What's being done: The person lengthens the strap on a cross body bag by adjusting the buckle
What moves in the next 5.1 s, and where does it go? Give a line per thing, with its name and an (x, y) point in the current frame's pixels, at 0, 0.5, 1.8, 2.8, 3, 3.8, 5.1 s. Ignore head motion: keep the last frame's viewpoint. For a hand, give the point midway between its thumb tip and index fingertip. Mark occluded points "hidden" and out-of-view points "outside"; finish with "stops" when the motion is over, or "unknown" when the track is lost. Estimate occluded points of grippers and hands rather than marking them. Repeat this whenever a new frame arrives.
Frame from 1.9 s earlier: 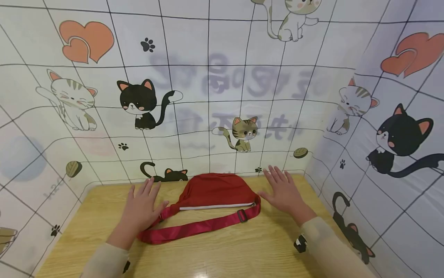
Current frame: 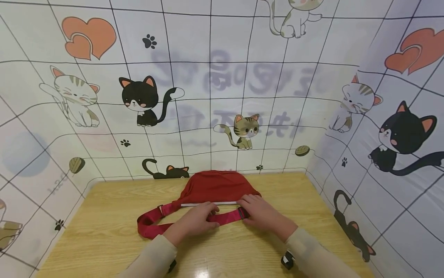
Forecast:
left hand: (222, 220) (221, 223) (228, 218) (230, 209) (230, 209) (233, 208) (229, 209)

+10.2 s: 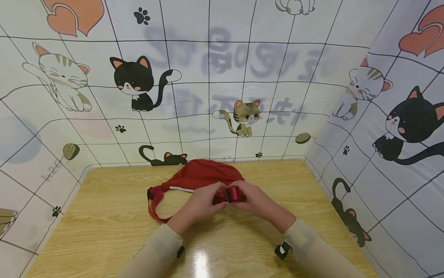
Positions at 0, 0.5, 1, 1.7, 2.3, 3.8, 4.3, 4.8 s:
right hand: (233, 198) (233, 198) (232, 197) (230, 197) (236, 197) (237, 194) (244, 192) (243, 196)

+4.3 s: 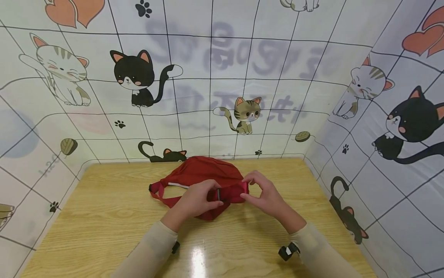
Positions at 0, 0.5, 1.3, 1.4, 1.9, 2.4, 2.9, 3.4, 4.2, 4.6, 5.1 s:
left hand: (224, 198) (223, 197) (220, 196) (220, 197) (218, 198) stops
right hand: (244, 190) (243, 193) (245, 200) (246, 200) (251, 199) (251, 198) (241, 199) (247, 199) (257, 197) (235, 192) (228, 196)

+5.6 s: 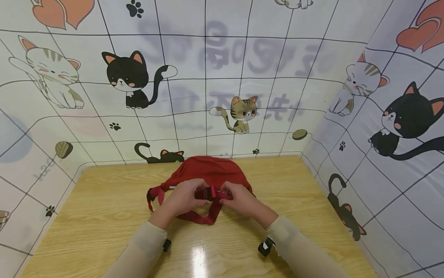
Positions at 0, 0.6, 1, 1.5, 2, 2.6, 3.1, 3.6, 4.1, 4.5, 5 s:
left hand: (212, 198) (210, 199) (208, 198) (214, 198) (215, 197) (203, 197) (202, 197) (205, 197) (208, 197) (208, 199) (209, 202)
right hand: (223, 198) (230, 200) (242, 197) (226, 194) (218, 197) (221, 194) (219, 196) (218, 197) stops

